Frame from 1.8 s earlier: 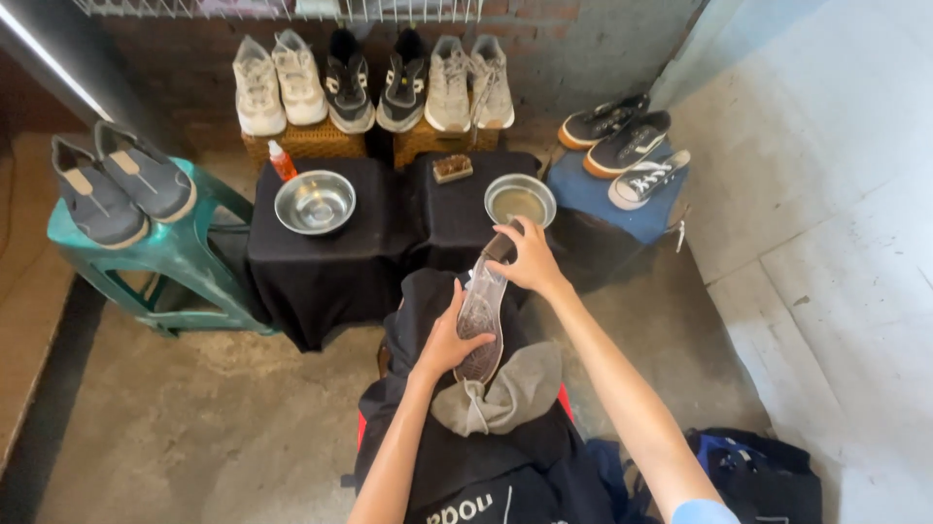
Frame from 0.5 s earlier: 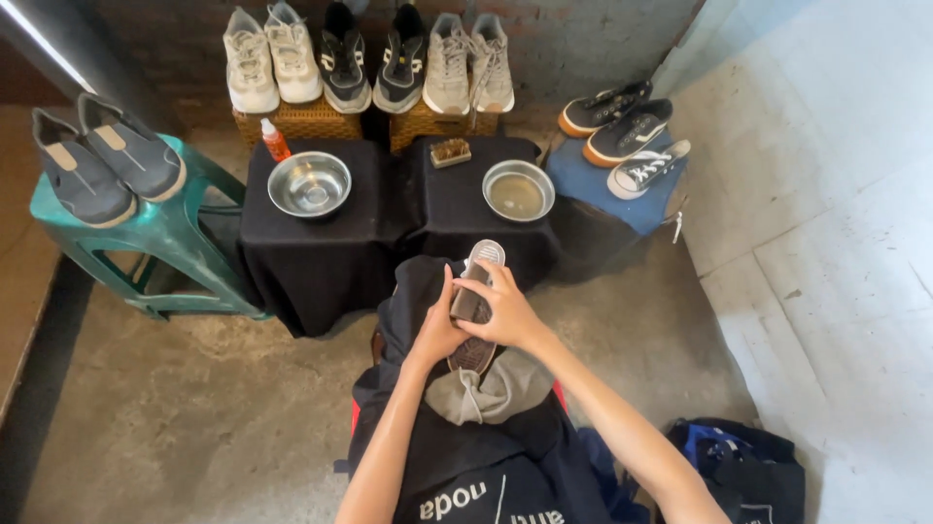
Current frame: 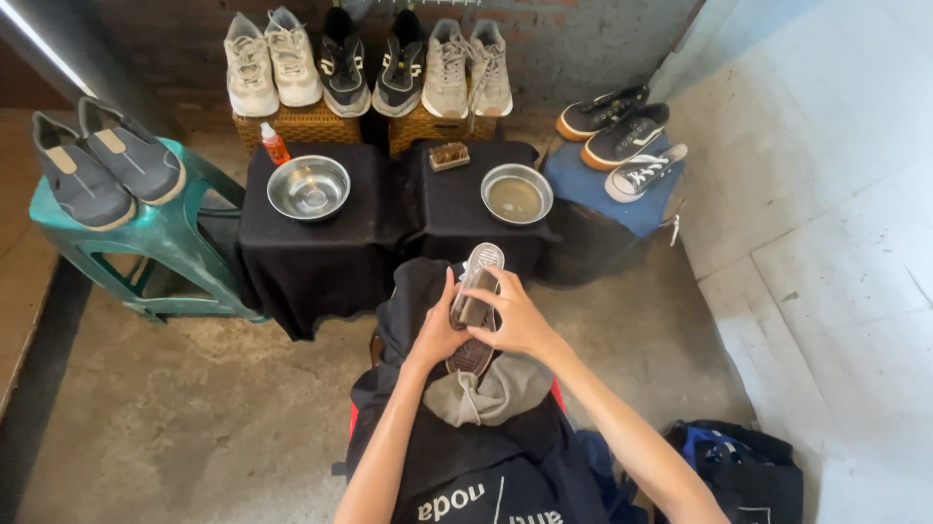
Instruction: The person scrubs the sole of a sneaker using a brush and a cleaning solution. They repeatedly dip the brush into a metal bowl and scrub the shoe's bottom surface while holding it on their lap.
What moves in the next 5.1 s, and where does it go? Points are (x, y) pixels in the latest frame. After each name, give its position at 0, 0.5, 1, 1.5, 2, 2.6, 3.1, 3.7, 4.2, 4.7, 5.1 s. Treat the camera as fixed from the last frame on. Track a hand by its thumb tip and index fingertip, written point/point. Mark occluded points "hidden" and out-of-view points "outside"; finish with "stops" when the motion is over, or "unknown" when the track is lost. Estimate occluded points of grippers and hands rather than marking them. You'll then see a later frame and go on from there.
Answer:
dark scrubbing brush: (477, 295) (478, 302) (469, 293) (471, 295) (472, 300) (491, 317) (491, 318) (492, 299) (480, 310) (470, 307) (468, 296)
left hand: (486, 332)/(448, 268) (485, 335)/(450, 267) (486, 334)/(440, 265) (488, 333)/(446, 267) (479, 340)/(460, 278) stops
right hand: (468, 334)/(465, 293) (468, 339)/(466, 297) (455, 317)/(458, 271) (463, 322)/(470, 269) (466, 334)/(463, 281) (499, 352)/(478, 310) (500, 353)/(477, 312) (503, 331)/(480, 289) (479, 346)/(466, 300) (462, 343)/(456, 292) (457, 323)/(461, 276)

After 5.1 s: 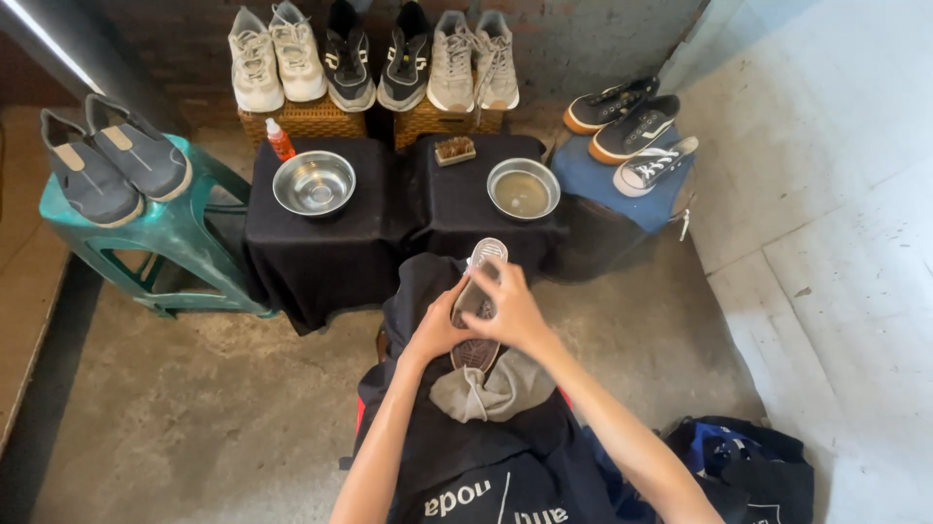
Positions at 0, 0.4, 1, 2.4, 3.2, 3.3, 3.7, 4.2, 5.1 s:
dark scrubbing brush: (475, 293) (482, 283) (493, 269) (489, 302) (476, 298) (485, 284) (473, 296) (496, 268) (510, 236)
right hand: (464, 320)/(468, 272) (467, 307)/(477, 261) (476, 294)/(487, 251) (474, 330)/(488, 283) (463, 327)/(470, 280) (470, 312)/(480, 269) (465, 326)/(464, 279) (482, 293)/(493, 252) (493, 256)/(508, 219)

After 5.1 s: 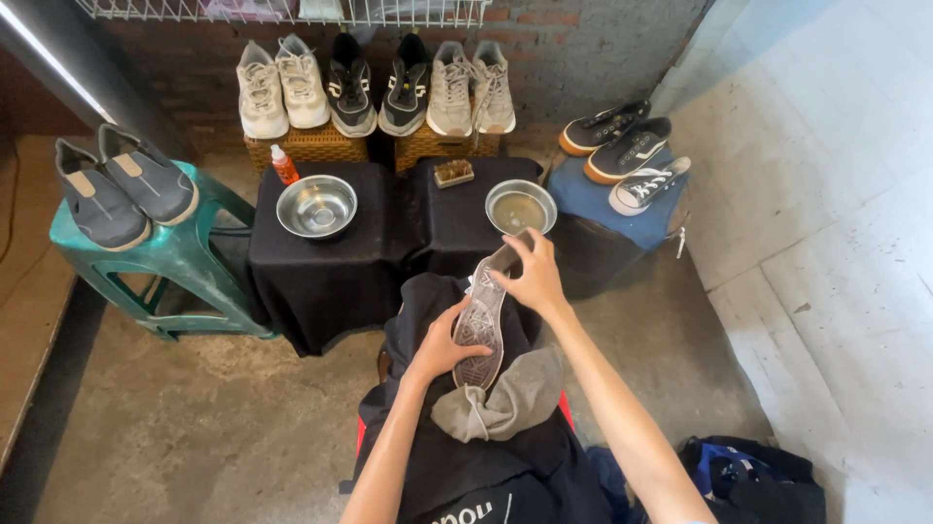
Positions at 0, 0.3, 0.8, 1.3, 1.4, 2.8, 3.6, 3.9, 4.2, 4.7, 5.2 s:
dark scrubbing brush: (507, 255) (488, 269) (500, 248) (484, 267) (493, 256) (483, 287) (491, 259) (482, 287) (489, 289) (485, 303) (500, 290)
left hand: (493, 358)/(468, 297) (491, 357)/(467, 299) (492, 357)/(467, 297) (492, 358)/(466, 296) (492, 358)/(467, 296) (484, 323)/(468, 290) (491, 335)/(469, 291) stops
right hand: (491, 275)/(506, 238) (474, 297)/(478, 256) (487, 272)/(497, 235) (473, 300)/(474, 258) (481, 284)/(485, 242) (477, 317)/(473, 272) (482, 288)/(482, 243) (477, 316)/(473, 258) (474, 319)/(490, 256) (475, 338)/(484, 274) (492, 321)/(494, 264)

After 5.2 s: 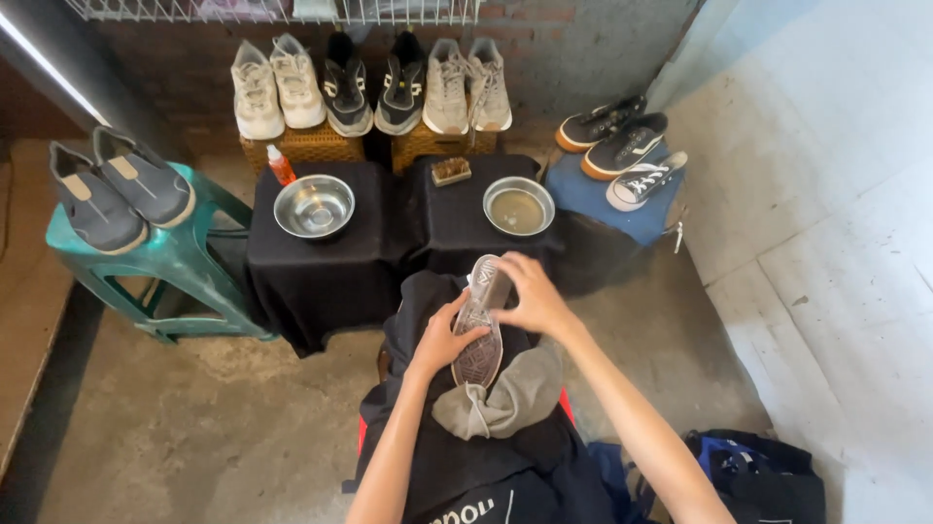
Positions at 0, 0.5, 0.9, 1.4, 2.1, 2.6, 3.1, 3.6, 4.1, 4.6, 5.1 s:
dark scrubbing brush: (499, 288) (503, 258) (497, 253) (495, 247) (492, 265) (492, 272) (499, 276) (499, 273) (501, 269) (499, 262) (499, 254)
right hand: (491, 319)/(492, 263) (490, 290)/(494, 240) (484, 279)/(492, 240) (482, 270)/(491, 232) (482, 294)/(485, 258) (481, 296)/(485, 260) (489, 307)/(488, 269) (493, 307)/(489, 268) (494, 298)/(491, 257) (491, 291)/(488, 248) (488, 282)/(493, 235)

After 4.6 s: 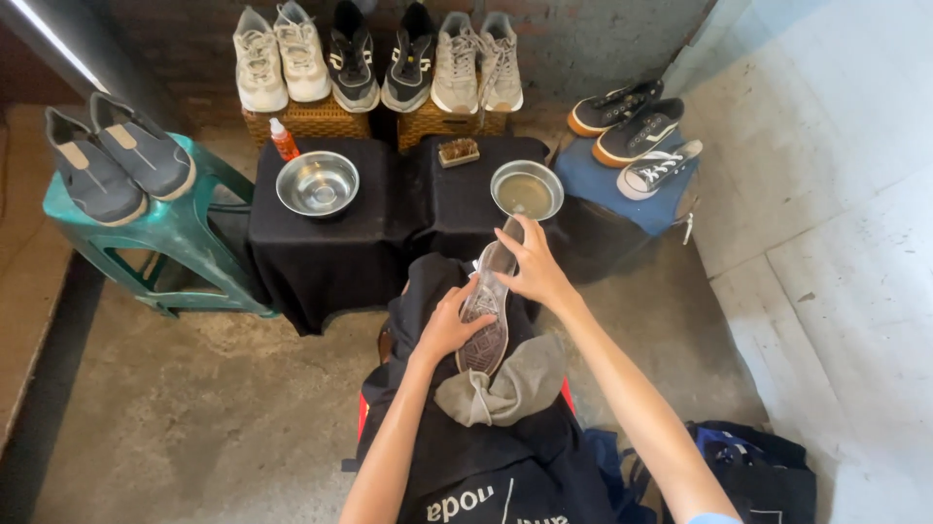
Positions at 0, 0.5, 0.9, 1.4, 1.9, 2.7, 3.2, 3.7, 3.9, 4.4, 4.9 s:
dark scrubbing brush: (506, 247) (506, 239) (494, 252) (504, 252) (499, 278) (509, 271) (503, 268) (510, 258) (511, 259) (520, 264) (517, 273)
right hand: (496, 277)/(496, 232) (494, 267)/(500, 220) (487, 283)/(485, 238) (492, 277)/(501, 236) (483, 305)/(495, 265) (494, 298)/(501, 255) (487, 294)/(498, 255) (494, 282)/(501, 244) (496, 288)/(501, 251) (503, 293)/(508, 257) (499, 300)/(507, 262)

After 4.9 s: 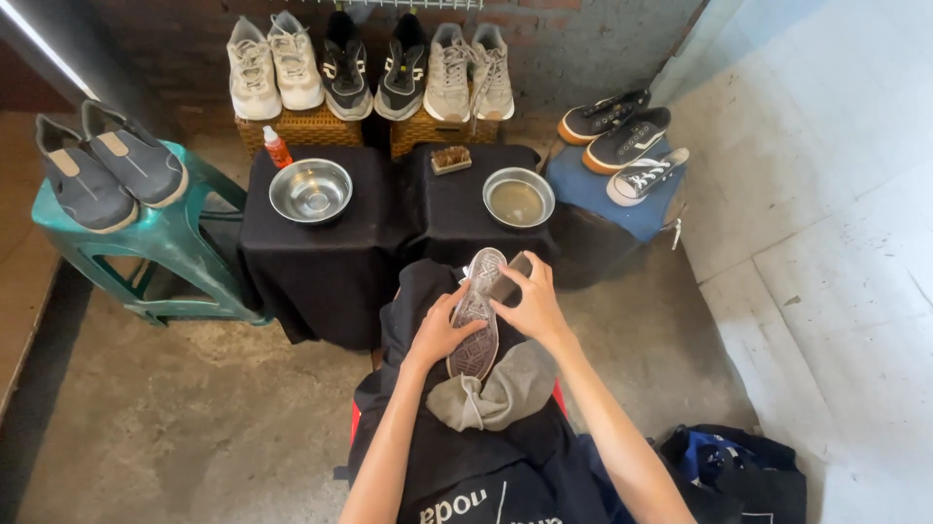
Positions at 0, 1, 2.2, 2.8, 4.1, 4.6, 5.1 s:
dark scrubbing brush: (509, 279) (495, 256) (470, 291) (479, 279) (507, 252) (496, 270) (496, 297)
left hand: (486, 324)/(468, 281) (487, 322)/(465, 281) (482, 321)/(451, 271) (485, 324)/(459, 278) stops
right hand: (491, 306)/(499, 269) (476, 281)/(488, 241) (466, 326)/(457, 268) (474, 307)/(471, 248) (495, 278)/(499, 236) (492, 303)/(485, 260) (495, 331)/(483, 289)

